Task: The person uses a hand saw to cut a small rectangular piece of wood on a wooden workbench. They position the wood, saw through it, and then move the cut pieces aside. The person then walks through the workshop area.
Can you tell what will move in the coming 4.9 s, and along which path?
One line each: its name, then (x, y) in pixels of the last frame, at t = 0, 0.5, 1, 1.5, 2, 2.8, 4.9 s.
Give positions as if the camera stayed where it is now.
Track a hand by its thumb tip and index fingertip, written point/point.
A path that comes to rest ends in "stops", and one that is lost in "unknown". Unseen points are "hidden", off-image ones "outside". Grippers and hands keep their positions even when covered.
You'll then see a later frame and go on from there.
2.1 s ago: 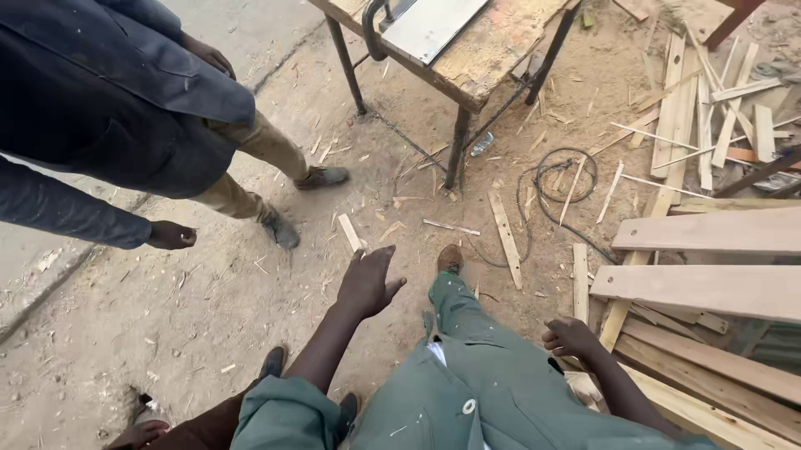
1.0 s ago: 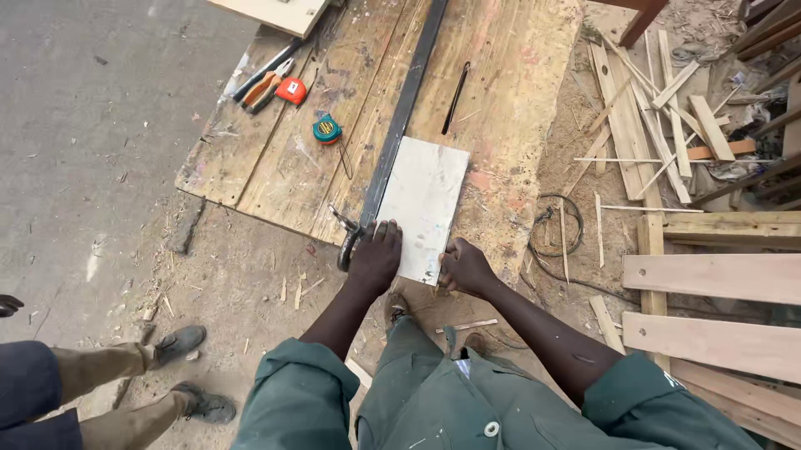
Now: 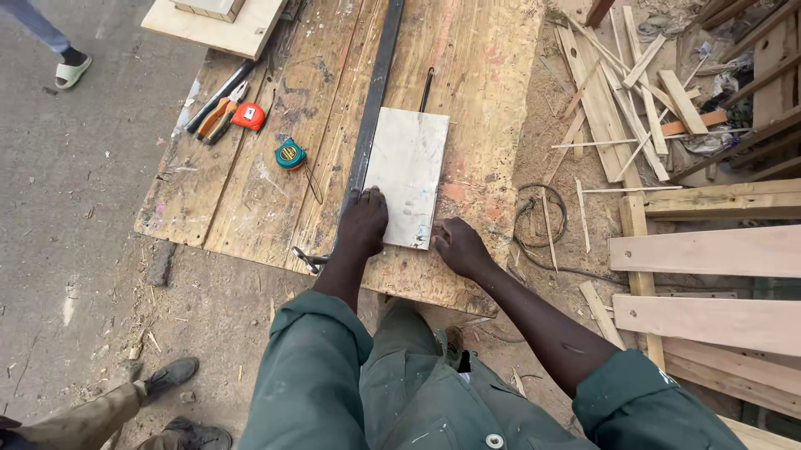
white painted board: (405, 175) (408, 157) (413, 135) (416, 111) (418, 87) (412, 23) (301, 154)
weathered grey board: (206, 8) (206, 8) (206, 8) (206, 8) (206, 8) (206, 8) outside
left hand: (378, 242)/(380, 197) (379, 220)/(382, 176) (384, 194)/(387, 150) (387, 164)/(393, 124) (394, 138)/(396, 95) (401, 75)/(405, 33) outside
right hand: (435, 239)/(435, 223) (496, 223)/(497, 209) (485, 220)/(513, 205) (483, 217)/(512, 201) (482, 215)/(513, 195) (477, 216)/(508, 193) unknown

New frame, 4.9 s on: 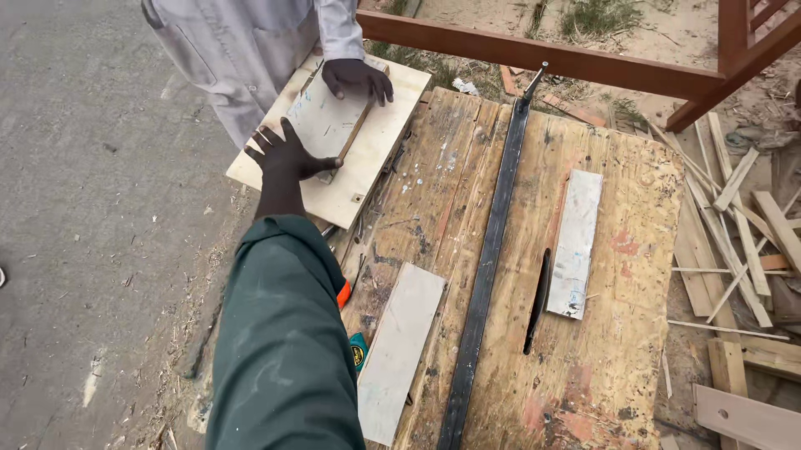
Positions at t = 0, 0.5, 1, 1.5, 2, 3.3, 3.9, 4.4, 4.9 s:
weathered grey board: (328, 115) (348, 167) (349, 163) (415, 219) (535, 410) (489, 355) (494, 339) (499, 315) (504, 294)
left hand: (344, 163)/(281, 121) (369, 248)/(306, 203) (333, 251)/(330, 243) outside outside outside outside outside/(507, 446) (514, 435)/(513, 415)

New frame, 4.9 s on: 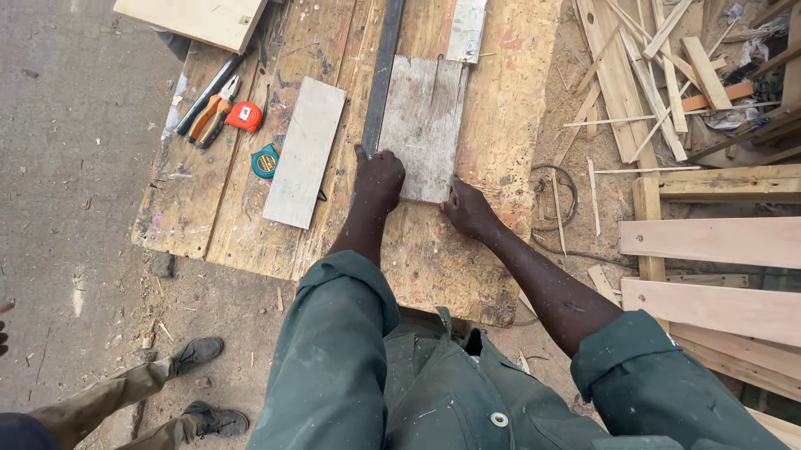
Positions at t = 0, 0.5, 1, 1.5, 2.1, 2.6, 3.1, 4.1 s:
weathered grey board: (422, 129) (426, 98) (432, 71) (435, 37) outside outside outside (330, 162)
knotty plywood panel: (194, 19) (194, 19) (194, 19) (194, 19) (194, 19) (194, 19) (194, 19) (156, 232)
left hand: (391, 181)/(390, 167) (397, 149)/(395, 138) (400, 124)/(399, 111) (407, 87)/(408, 73) outside outside (355, 28)/(338, 2) (164, 305)/(182, 304)
right hand: (443, 205)/(453, 180) (450, 173)/(459, 149) (453, 145)/(462, 124) (460, 111)/(470, 90) (535, 155)/(539, 148) (566, 194)/(575, 186) (575, 214)/(579, 199) (546, 268)/(541, 246)

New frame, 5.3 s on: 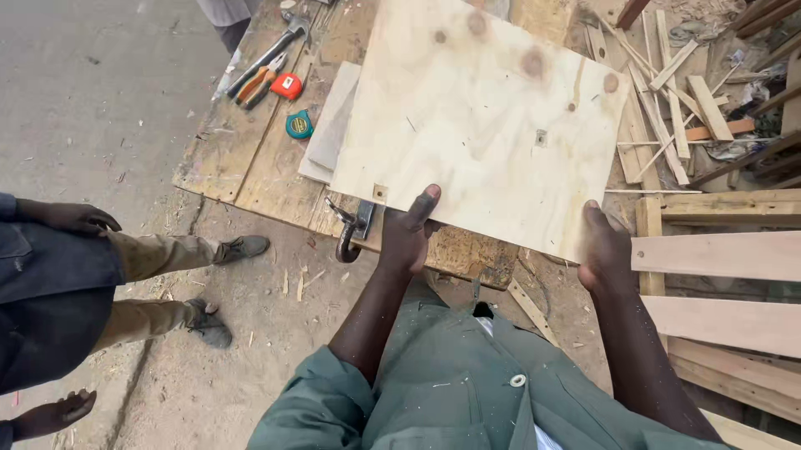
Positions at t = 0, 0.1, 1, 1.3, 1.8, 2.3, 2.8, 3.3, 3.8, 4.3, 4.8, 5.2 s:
knotty plywood panel: (482, 122) (492, 159) (460, 201) (466, 198) (475, 177) (482, 154) (493, 127) (530, 103) (533, 214) (470, 221) (447, 196) (449, 196)
left hand: (436, 194)/(428, 179) (452, 220)/(447, 211) (398, 247)/(398, 213) (392, 239)/(395, 212) (402, 206)/(398, 186) (408, 171)/(405, 157) (413, 127)/(416, 116) (418, 72)/(420, 67) (418, 16)/(428, 3) (468, 159)/(474, 136) (395, 243)/(399, 215) (390, 236)/(393, 208)
right hand: (593, 201)/(584, 211) (601, 237)/(592, 245) (550, 234)/(549, 244) (538, 249)/(552, 247) (542, 224)/(561, 221) (547, 185)/(563, 182) (556, 138)/(572, 137) (571, 102)/(582, 104) (578, 202)/(582, 193) (535, 261)/(550, 247) (494, 272)/(525, 235) (496, 272)/(512, 231)

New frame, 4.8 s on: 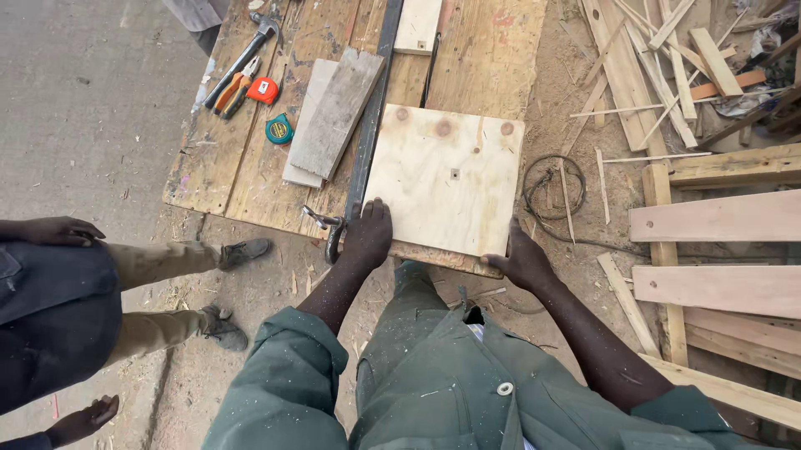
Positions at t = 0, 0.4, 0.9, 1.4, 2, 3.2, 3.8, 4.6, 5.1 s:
knotty plywood panel: (444, 180) (445, 178) (444, 159) (448, 137) (454, 92) (492, 5) (510, 108) (424, 180) (426, 153)
plywood strip: hidden hidden hidden hidden hidden outside (282, 29) stops
left hand: (382, 236)/(384, 207) (378, 229)/(378, 201) (380, 212)/(381, 189) (384, 189)/(385, 174) (389, 147)/(389, 129) outside (371, 50)/(376, 12) (380, 237)/(380, 211) (383, 207)/(383, 184)
right hand: (481, 258)/(514, 218) (486, 258)/(499, 214) (487, 238)/(493, 197) (490, 214)/(497, 174) (492, 167)/(500, 128) (526, 48)/(538, 52) (553, 167)/(556, 166) (454, 257)/(470, 230) (457, 226)/(472, 192)

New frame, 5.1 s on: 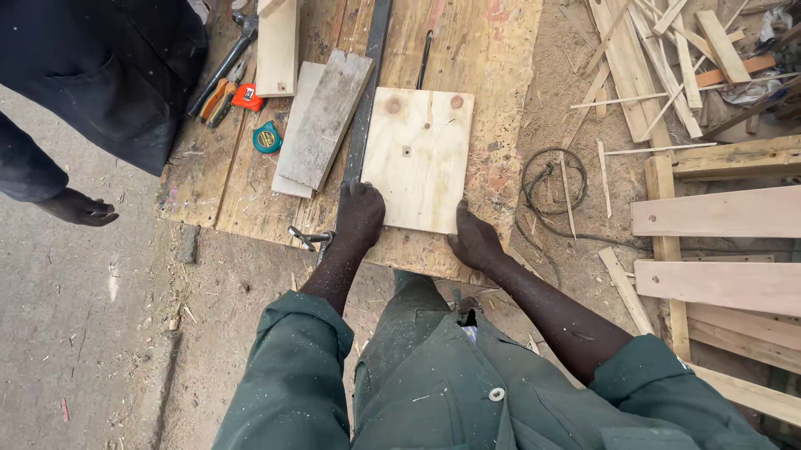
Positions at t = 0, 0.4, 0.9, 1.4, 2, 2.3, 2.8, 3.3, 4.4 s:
knotty plywood panel: (416, 160) (420, 130) (428, 67) outside outside (474, 120) (421, 174) (389, 194) (402, 111)
left hand: (373, 216)/(373, 193) (376, 192)/(376, 166) (382, 118)/(385, 106) (383, 24)/(386, 21) outside (389, 81)/(395, 47) (423, 265)/(425, 223) (380, 252)/(379, 224) (388, 178)/(386, 147)
right hand: (449, 236)/(464, 199) (453, 204)/(468, 169) (461, 141)/(461, 109) (486, 64)/(482, 41) (447, 53)/(502, 28) (464, 172)/(509, 154) (428, 228)/(454, 192) (413, 224)/(416, 199) (505, 228)/(510, 209)

